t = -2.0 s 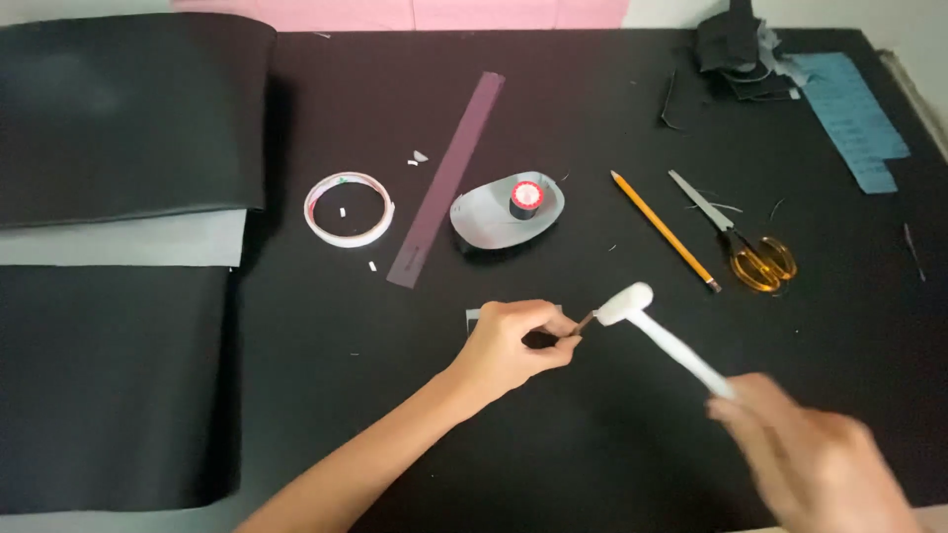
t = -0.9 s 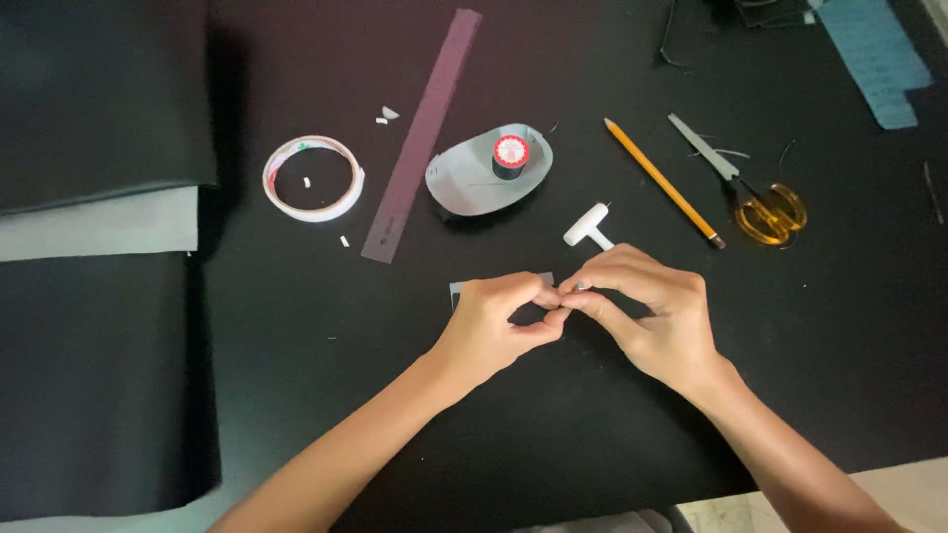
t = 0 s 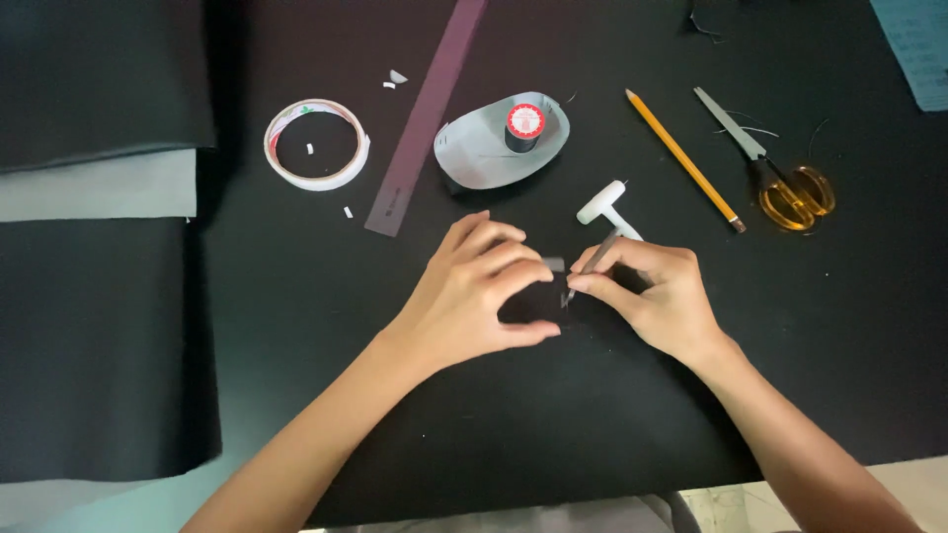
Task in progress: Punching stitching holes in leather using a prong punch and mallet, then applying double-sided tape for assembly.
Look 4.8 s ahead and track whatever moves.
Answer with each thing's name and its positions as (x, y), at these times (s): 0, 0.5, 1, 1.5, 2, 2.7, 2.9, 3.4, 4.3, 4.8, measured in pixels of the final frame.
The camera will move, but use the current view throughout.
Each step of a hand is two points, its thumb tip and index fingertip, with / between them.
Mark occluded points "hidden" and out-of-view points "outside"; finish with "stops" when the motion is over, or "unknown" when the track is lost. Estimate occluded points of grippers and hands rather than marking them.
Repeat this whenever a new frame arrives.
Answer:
metal prong punch: (588, 268) (607, 252) (603, 256) (626, 246) (578, 286) (606, 299) (610, 299) (625, 300) (613, 304) (605, 308)
small black and grey leather piece: (521, 296) (564, 311) (561, 312) (553, 299) (499, 298) (502, 320) stops
left hand: (554, 317)/(551, 275) (583, 314)/(578, 293) (580, 299)/(575, 289) (580, 298)/(577, 289) (531, 347)/(534, 325) (540, 371)/(552, 341) (531, 373)/(552, 341) (533, 363)/(537, 337) stops
right hand: (570, 280)/(579, 280) (598, 246)/(596, 264) (588, 259)/(576, 272) (604, 269)/(588, 275) (557, 306)/(542, 292) (576, 322)/(574, 310) (583, 317)/(580, 307) (595, 319)/(594, 311) (583, 324)/(583, 315) (575, 325)/(572, 317)

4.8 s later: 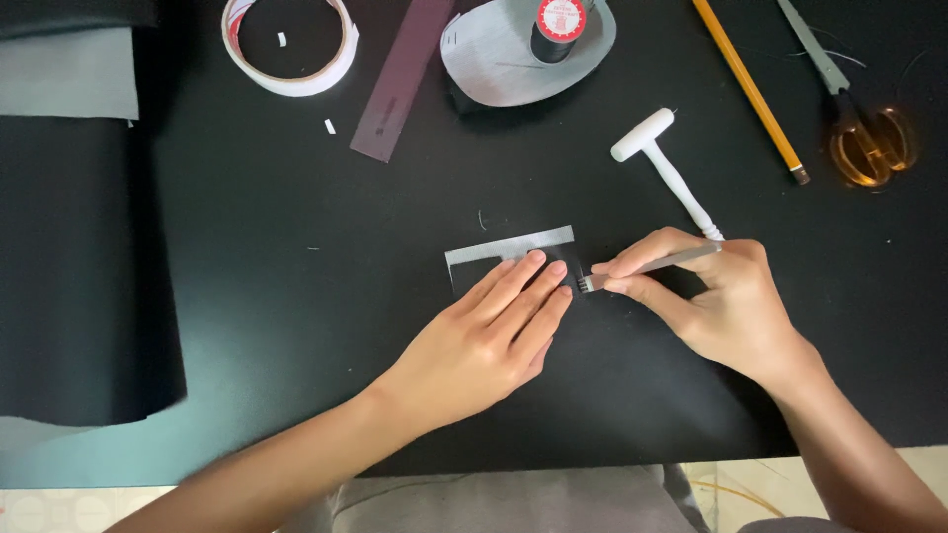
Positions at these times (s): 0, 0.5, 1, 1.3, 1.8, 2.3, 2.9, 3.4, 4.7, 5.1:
white mallet: (673, 179) (673, 179) (673, 179) (673, 179) (673, 179) (673, 179) (672, 185) (771, 210) (734, 293) (857, 323)
metal prong punch: (649, 266) (642, 262) (635, 261) (635, 267) (633, 280) (620, 290) (631, 289) (625, 279) (625, 284) (630, 286)
left hand: (545, 326)/(560, 296) (548, 326)/(562, 292) (545, 326)/(563, 301) (545, 328)/(565, 304) (604, 316)/(613, 275) (631, 294)/(620, 291) (636, 297)/(624, 293) (627, 298)/(614, 289) (631, 300)/(623, 294) (634, 305)/(625, 295)
right hand: (609, 284)/(606, 275) (601, 289)/(604, 283) (597, 283)/(602, 276) (600, 287)/(607, 281) (612, 290)/(608, 285) (656, 286)/(668, 230) (708, 246)/(727, 235) (839, 308)/(804, 272) (826, 403)/(810, 372) (890, 428)/(853, 389)

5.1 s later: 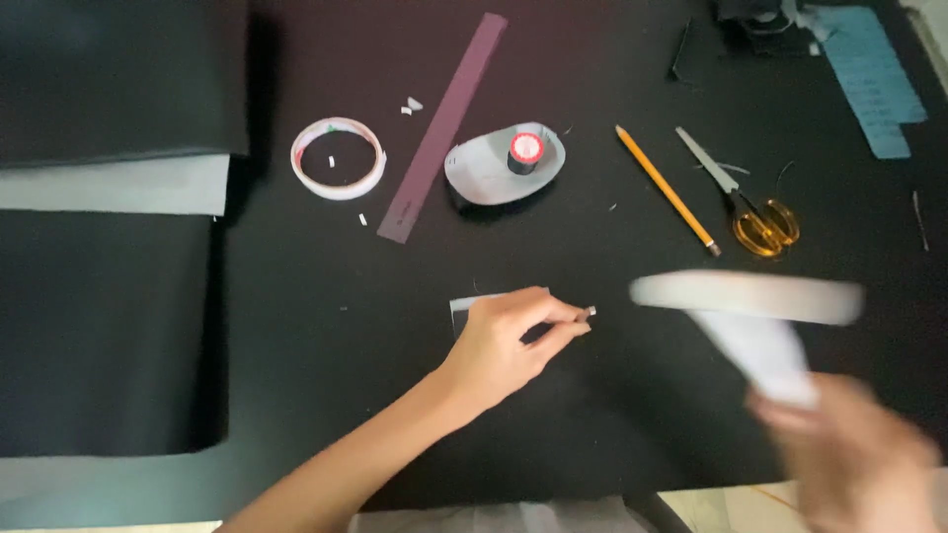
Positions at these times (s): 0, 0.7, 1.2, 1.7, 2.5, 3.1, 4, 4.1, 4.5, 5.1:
white mallet: (758, 348) (870, 346) (878, 339) (822, 331) (774, 217) (862, 371) (722, 340) (652, 333) (640, 267) (572, 237)
left hand: (586, 330)/(578, 322) (583, 329)/(576, 322) (579, 322)/(570, 318) (577, 323)/(568, 318) (579, 326)/(571, 318) (580, 328)/(573, 323) (576, 325)/(568, 322) (575, 327)/(564, 324) (576, 328)/(567, 321) (570, 325)/(560, 332)
right hand: (791, 425)/(769, 403) (801, 415)/(789, 407) (812, 409)/(786, 401) (790, 407)/(766, 397) (735, 272)/(703, 286) (807, 397)/(781, 374) (746, 381)/(723, 361) (722, 381)/(710, 366) (667, 293)/(663, 298) (564, 324)/(563, 324)

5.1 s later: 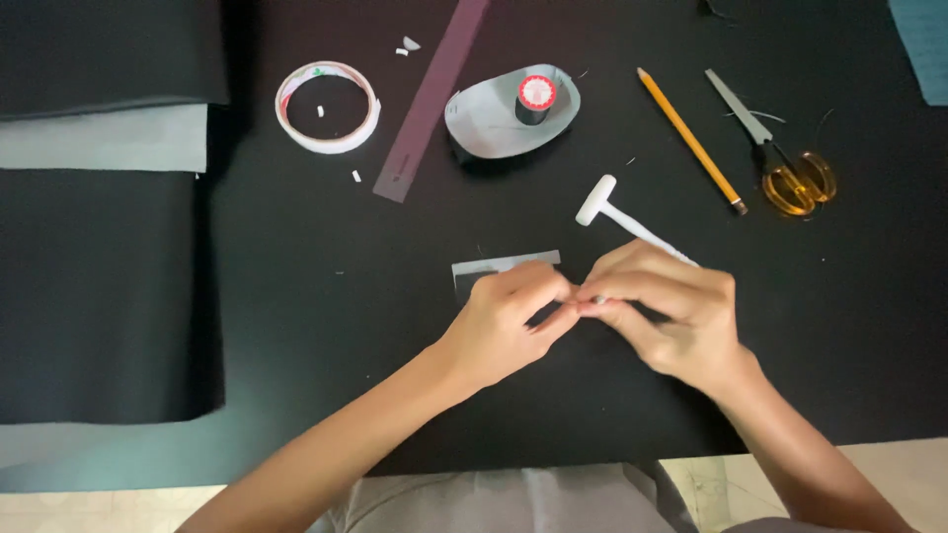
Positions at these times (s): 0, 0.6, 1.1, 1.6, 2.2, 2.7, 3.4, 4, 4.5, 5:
metal prong punch: (591, 301) (590, 287) (623, 203) (598, 220) (594, 236) (621, 266) (630, 262) (627, 261) (623, 258) (621, 255)
small black and grey leather piece: (508, 286) (508, 286) (578, 266) (561, 285) (507, 264) stops
left hand: (584, 298)/(573, 305) (550, 282)/(558, 264) (540, 259)/(532, 221) (562, 283)/(554, 255) (544, 308)/(550, 280) (543, 317)/(551, 279) (540, 318)/(555, 285) (540, 307)/(549, 282) stops
right hand: (578, 298)/(577, 298) (571, 294)/(570, 289) (616, 210)/(610, 214) (594, 223)/(584, 228) (567, 267)/(565, 251) (581, 274)/(583, 262) (585, 276)/(592, 262) (592, 275)/(594, 269) (589, 273)/(591, 266) (582, 271)/(583, 268)

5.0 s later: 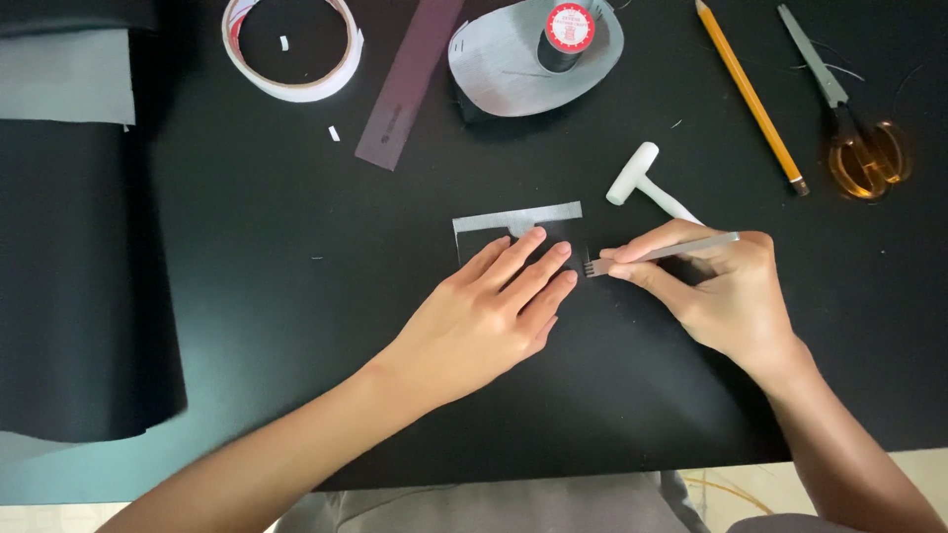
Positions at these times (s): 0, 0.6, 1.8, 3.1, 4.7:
white mallet: (668, 204) (668, 204) (668, 204) (893, 237) (724, 273)
metal prong punch: (662, 253) (655, 255) (597, 261) (629, 265) (630, 279)
left hand: (553, 308)/(567, 280) (551, 307)/(566, 279) (620, 281)/(619, 267) (638, 286)/(610, 286) (640, 291)/(620, 288)
right hand: (611, 269)/(612, 266) (604, 272)/(604, 265) (587, 287)/(613, 282) (833, 326)/(811, 351) (859, 429)/(894, 400)

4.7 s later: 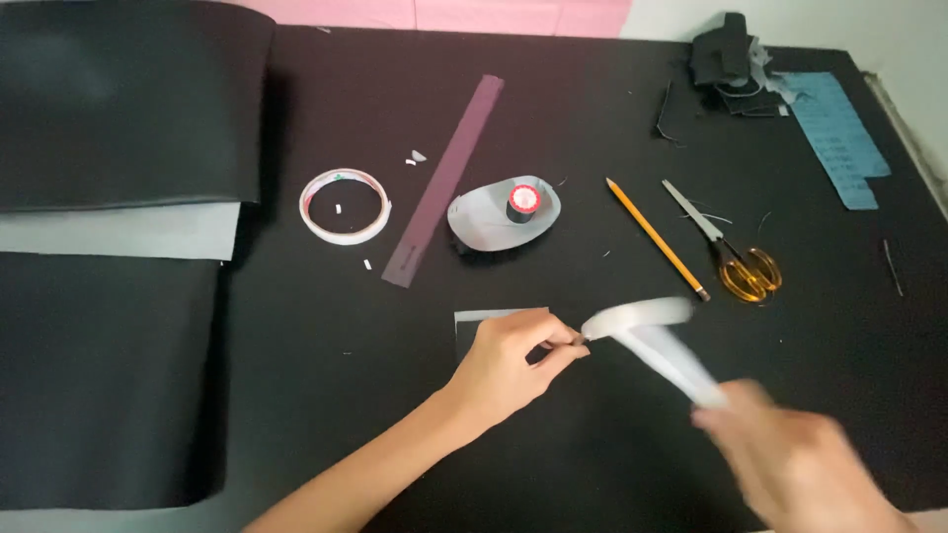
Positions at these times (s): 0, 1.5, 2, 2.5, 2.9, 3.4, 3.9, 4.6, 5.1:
white mallet: (671, 360) (818, 356) (692, 355) (661, 354) (620, 301) (598, 294) stops
metal prong punch: (575, 342) (572, 325) (572, 334) (570, 337) (574, 334) (580, 329) (578, 337) (600, 333) (614, 342)
left hand: (583, 351)/(568, 348) (582, 346)/(565, 344) (579, 346)/(552, 349) (579, 346)/(556, 346) (580, 347)/(559, 348) (580, 342)/(563, 347) (574, 342)/(558, 352) (547, 377)/(547, 360) (534, 373)/(545, 358)
right hand: (811, 494)/(835, 466) (795, 415)/(795, 436) (760, 420)/(764, 396) (747, 410)/(761, 405) (660, 337)/(670, 366) (567, 339)/(569, 328) (566, 334)/(568, 335) (571, 338)/(566, 346) (583, 347)/(578, 346)

